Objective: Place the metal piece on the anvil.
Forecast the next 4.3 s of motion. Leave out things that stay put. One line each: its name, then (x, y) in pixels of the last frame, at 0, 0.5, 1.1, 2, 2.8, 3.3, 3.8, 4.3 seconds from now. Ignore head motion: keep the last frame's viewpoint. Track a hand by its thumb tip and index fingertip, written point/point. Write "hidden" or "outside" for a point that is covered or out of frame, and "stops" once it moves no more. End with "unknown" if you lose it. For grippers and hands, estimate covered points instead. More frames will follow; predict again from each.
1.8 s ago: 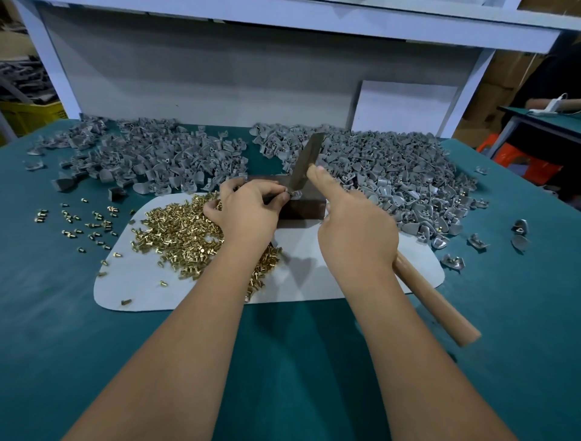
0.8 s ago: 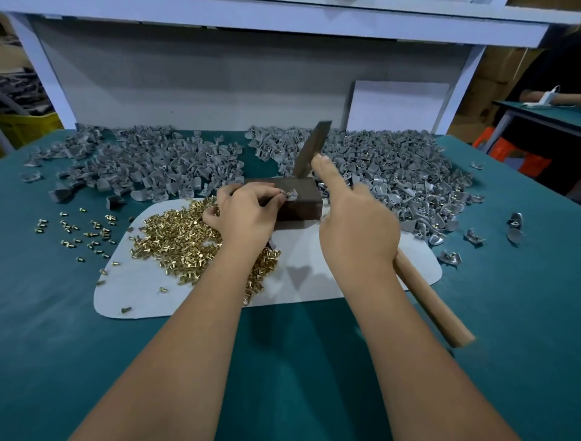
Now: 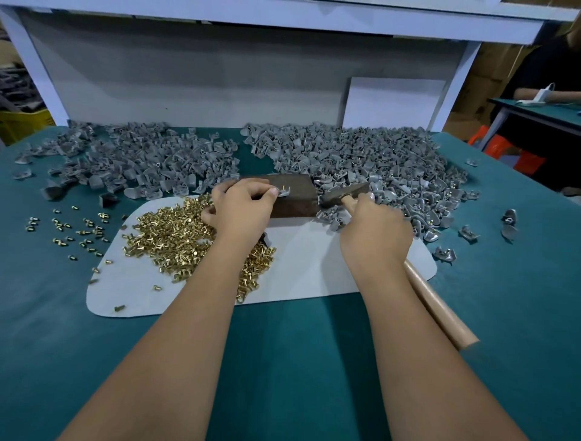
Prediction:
small grey metal piece: (283, 192) (299, 192) hidden hidden hidden hidden hidden hidden
small grey metal piece: hidden hidden hidden hidden hidden hidden (233, 168) (250, 172)
small brass rivet: hidden hidden hidden hidden hidden (205, 239) (273, 188) (281, 177)
left hand: (274, 184)/(279, 193) (292, 183)/(296, 181) (270, 177)/(279, 178) (219, 149)/(227, 136) (185, 173)/(190, 165) (177, 173)/(195, 166) (233, 174)/(240, 152) (247, 180)/(244, 154)
right hand: (362, 219)/(364, 209) (301, 199)/(299, 185) (295, 153)/(322, 127) (236, 215)/(225, 213) (215, 220)/(214, 208) (210, 237)/(206, 239) (273, 196)/(274, 191) (282, 182)/(277, 172)

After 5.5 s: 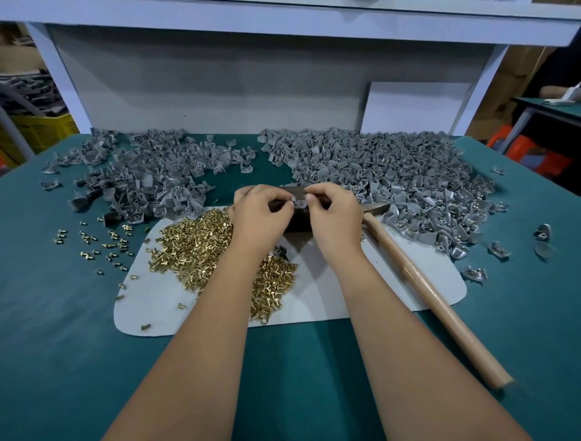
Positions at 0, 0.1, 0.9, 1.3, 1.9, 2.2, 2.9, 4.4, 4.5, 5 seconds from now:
wooden-handled hammer: (425, 287) (425, 287) (425, 287) (425, 287) (425, 287) (425, 287) (425, 287) (425, 287) (425, 287) (423, 268)
right hand: (308, 195)/(301, 190) (304, 196)/(297, 192) (303, 193)/(297, 195) (306, 197)/(297, 190) (299, 196)/(296, 194) (300, 191)/(296, 196) (301, 194)/(296, 197) (308, 188)/(302, 180) (336, 185)/(332, 175) (392, 234)/(401, 219)

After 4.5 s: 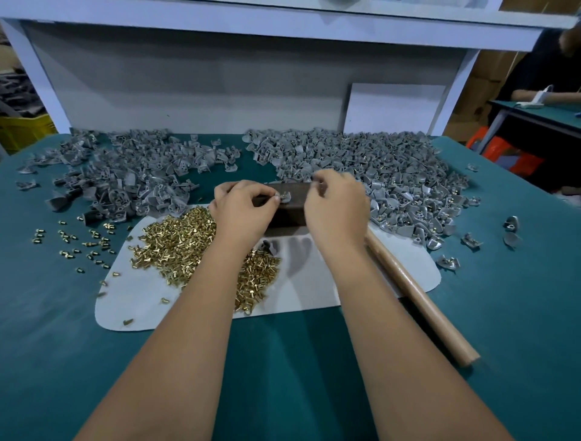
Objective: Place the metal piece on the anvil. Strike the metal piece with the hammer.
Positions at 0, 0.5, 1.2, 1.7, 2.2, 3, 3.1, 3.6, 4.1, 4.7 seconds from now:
wooden-handled hammer: (400, 274) (402, 261) (368, 239) (366, 239) (382, 247) (387, 260) stops
right hand: (317, 180)/(313, 171) (371, 227)/(380, 212) (333, 212)/(324, 170) (327, 210)/(322, 166) (354, 214)/(357, 192) (295, 189)/(295, 181) (292, 185)/(288, 183) (285, 186)/(281, 185) (288, 188)/(281, 192) (298, 180)/(288, 187)

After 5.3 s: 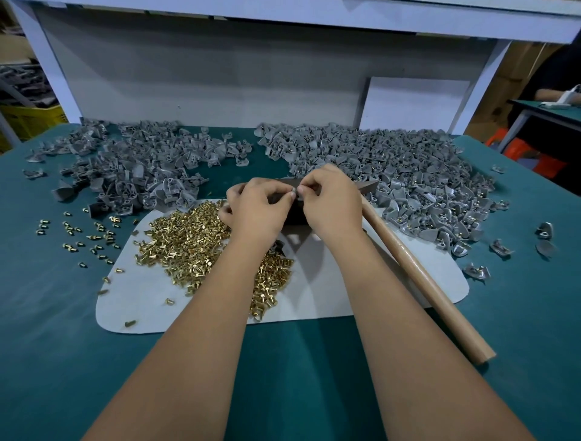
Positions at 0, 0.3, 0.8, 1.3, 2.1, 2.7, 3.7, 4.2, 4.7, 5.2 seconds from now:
wooden-handled hammer: (410, 266) (410, 266) (410, 266) (410, 266) (410, 266) (410, 266) (422, 248) (398, 233) stops
right hand: (298, 185)/(297, 192) (305, 186)/(300, 192) (312, 184)/(299, 187) (300, 188)/(293, 188) (305, 192)/(299, 194) (302, 190)/(299, 193) (386, 217)/(392, 203) (360, 193)/(357, 159) (354, 202)/(346, 162) (352, 202)/(343, 164)

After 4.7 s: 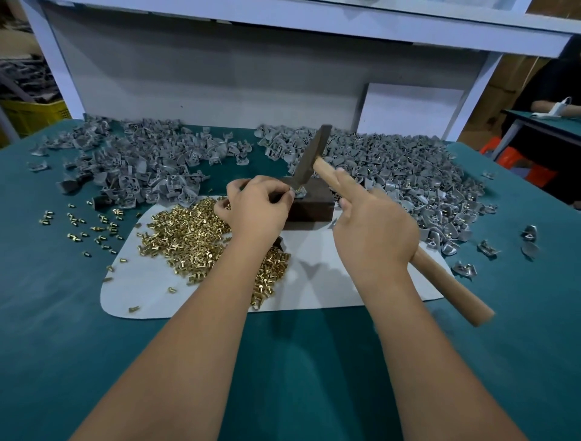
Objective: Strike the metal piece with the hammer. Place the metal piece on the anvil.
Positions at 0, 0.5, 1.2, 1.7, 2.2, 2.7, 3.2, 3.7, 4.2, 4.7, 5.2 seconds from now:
wooden-handled hammer: (389, 228) (389, 230) (391, 225) (390, 230) (391, 230) (385, 228) (416, 245) (414, 263) stops
right hand: (349, 200)/(343, 162) (347, 201)/(340, 164) (347, 197)/(338, 159) (351, 207)/(337, 163) (350, 207)/(341, 163) (347, 205)/(338, 160) (387, 214)/(390, 189) (324, 186)/(321, 174) (302, 183)/(297, 183) stops

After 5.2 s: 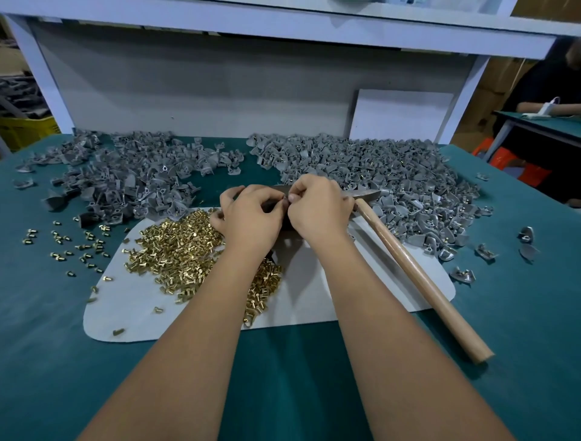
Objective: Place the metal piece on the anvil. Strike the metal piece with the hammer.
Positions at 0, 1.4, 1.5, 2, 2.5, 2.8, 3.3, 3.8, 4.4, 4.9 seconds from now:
wooden-handled hammer: (410, 269) (398, 211) (399, 212) (405, 208) (383, 230) (389, 225) (388, 236) (386, 240) (422, 261) (420, 272)
right hand: (294, 191)/(290, 194) (343, 172)/(337, 137) (342, 177)/(332, 146) (348, 192)/(328, 151) (337, 203)/(309, 163) (346, 210)/(328, 169) (348, 218)/(328, 174) (344, 218)/(327, 173) (395, 222)/(392, 205) (301, 194)/(299, 181)

